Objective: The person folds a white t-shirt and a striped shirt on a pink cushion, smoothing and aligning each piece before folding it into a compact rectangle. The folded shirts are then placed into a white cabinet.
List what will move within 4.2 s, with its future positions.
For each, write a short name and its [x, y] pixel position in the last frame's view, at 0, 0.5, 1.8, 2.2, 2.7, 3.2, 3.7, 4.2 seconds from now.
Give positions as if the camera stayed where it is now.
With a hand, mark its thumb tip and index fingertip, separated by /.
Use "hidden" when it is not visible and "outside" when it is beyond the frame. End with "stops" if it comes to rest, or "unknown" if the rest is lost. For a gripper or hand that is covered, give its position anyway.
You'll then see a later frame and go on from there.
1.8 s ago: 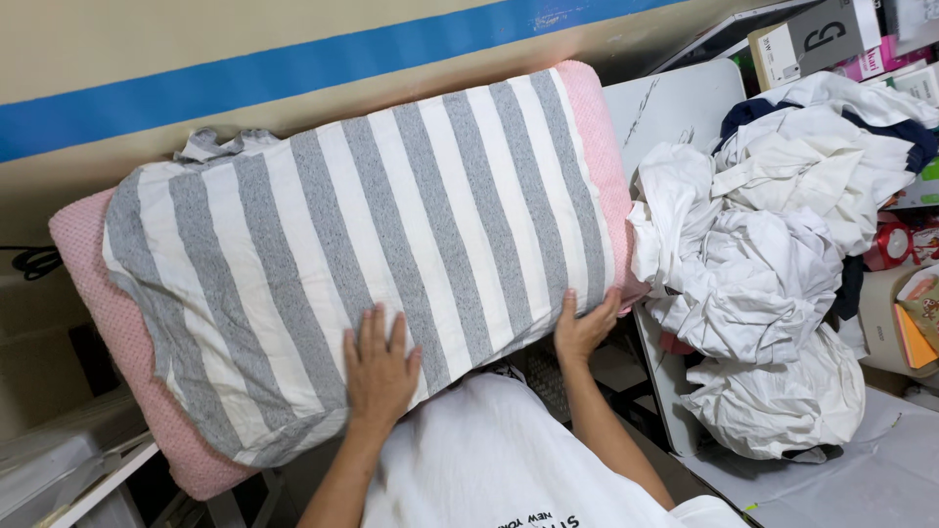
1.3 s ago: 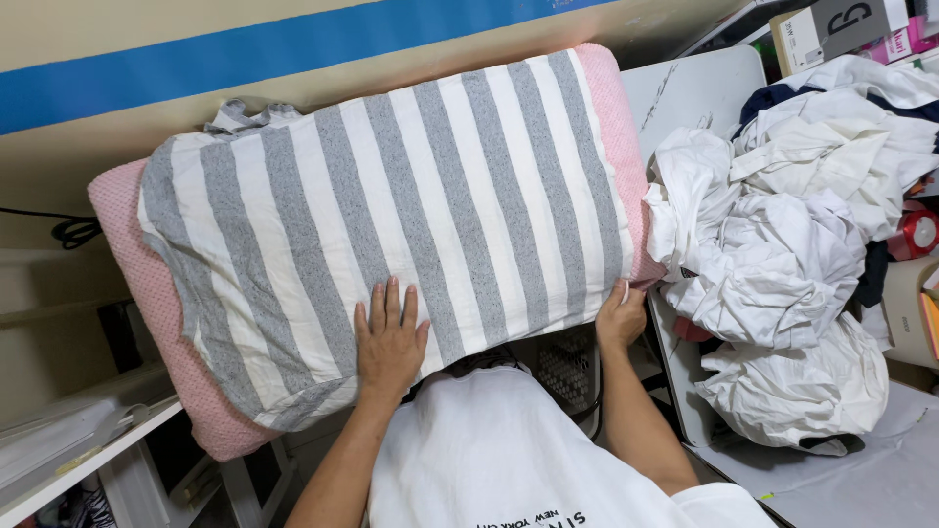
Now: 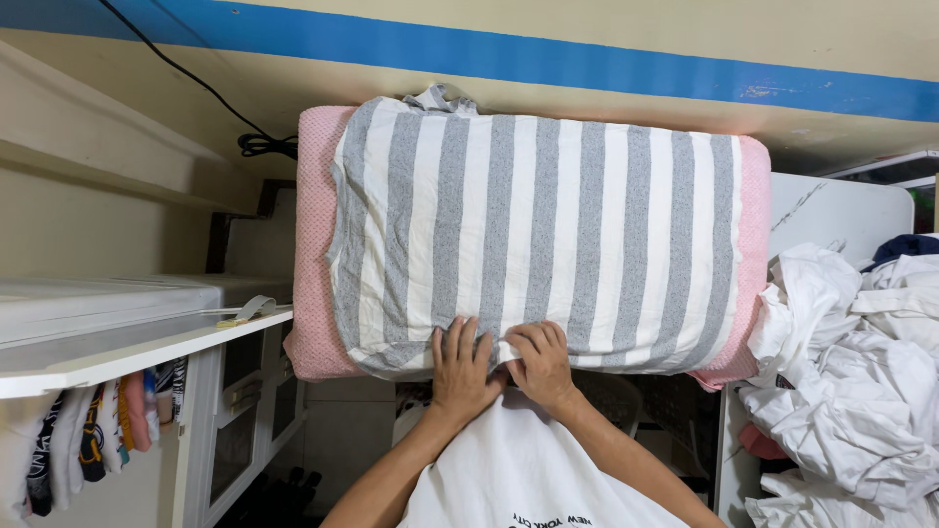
grey and white striped shirt: [531, 238] [522, 220] [533, 204] [527, 204] [523, 217] [507, 205] [522, 196] [517, 196]
left hand: [498, 372]/[483, 338] [367, 289]/[367, 275] [333, 283]/[327, 269] [331, 275]/[322, 273] [330, 275]/[321, 280] [312, 275]/[301, 281] [534, 219]/[542, 208] [528, 209]/[525, 208]
right hand: [511, 355]/[510, 337] [608, 322]/[618, 307] [509, 184]/[523, 160] [451, 147]/[461, 151] [481, 190]/[502, 177] [671, 242]/[679, 229] [721, 245]/[741, 239] [720, 235]/[721, 242]

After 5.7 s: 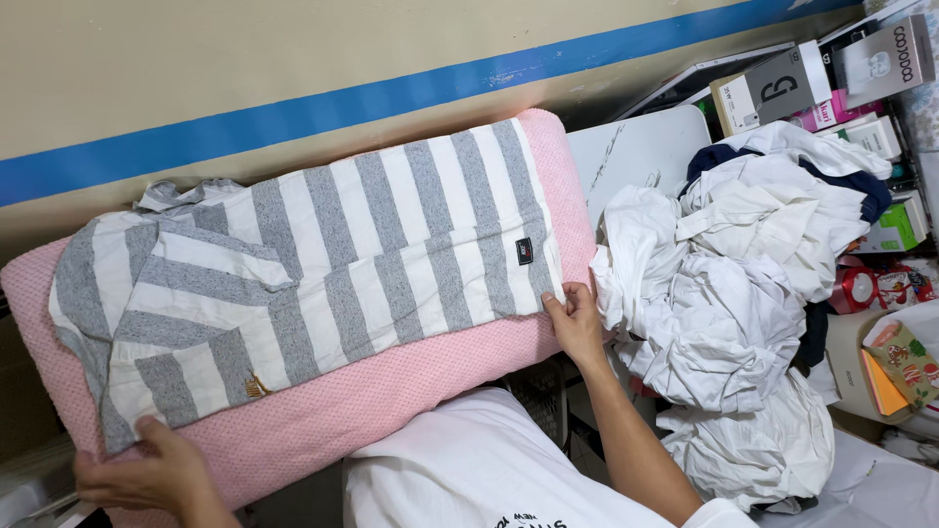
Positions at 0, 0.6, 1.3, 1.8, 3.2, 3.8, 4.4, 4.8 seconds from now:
left hand: [148, 434]/[89, 456] [152, 444]/[130, 449] [349, 334]/[332, 320] [319, 317]/[300, 301] [300, 364]/[247, 337] [235, 382]/[217, 374] [196, 367]/[208, 379] [167, 369]/[159, 375]
right hand: [546, 294]/[557, 290] [566, 289]/[568, 289] [554, 279]/[574, 269] [551, 290]/[559, 293] [492, 261]/[513, 223] [229, 293]/[227, 250] [299, 325]/[318, 302] [306, 313]/[325, 291]

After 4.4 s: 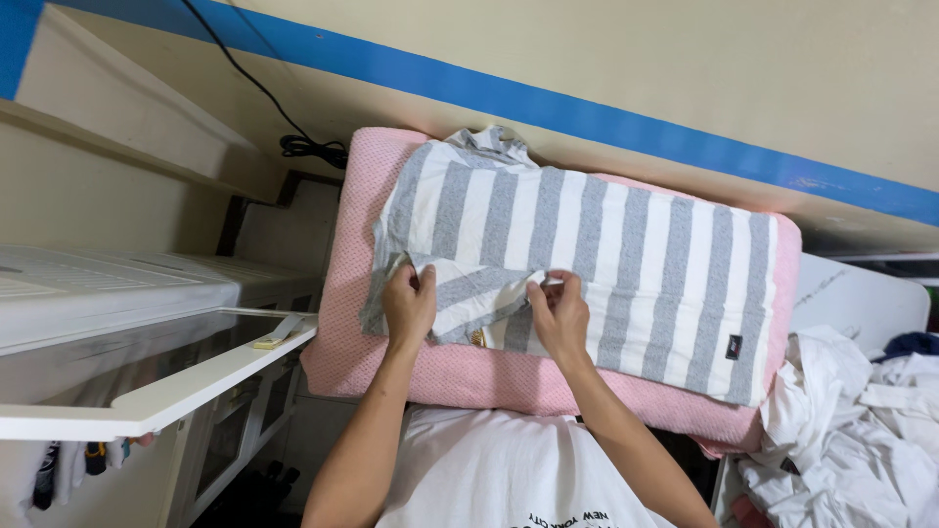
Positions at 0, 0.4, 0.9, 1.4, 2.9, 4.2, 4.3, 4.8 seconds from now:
grey and white striped shirt: [572, 271] [566, 268] [560, 265] [578, 267] [553, 311] [551, 309] [548, 304] [583, 307]
left hand: [429, 270]/[427, 284] [423, 260]/[409, 260] [456, 282]/[443, 259] [400, 262]/[368, 237] [551, 294]/[559, 286] [534, 298]/[539, 282] [523, 306]/[536, 279] [396, 233]/[395, 207]
right hand: [532, 286]/[550, 276] [532, 279]/[551, 270] [509, 284]/[518, 259] [537, 274]/[558, 242] [695, 301]/[697, 281] [769, 299]/[779, 301] [732, 280]/[745, 279] [474, 223]/[487, 212]

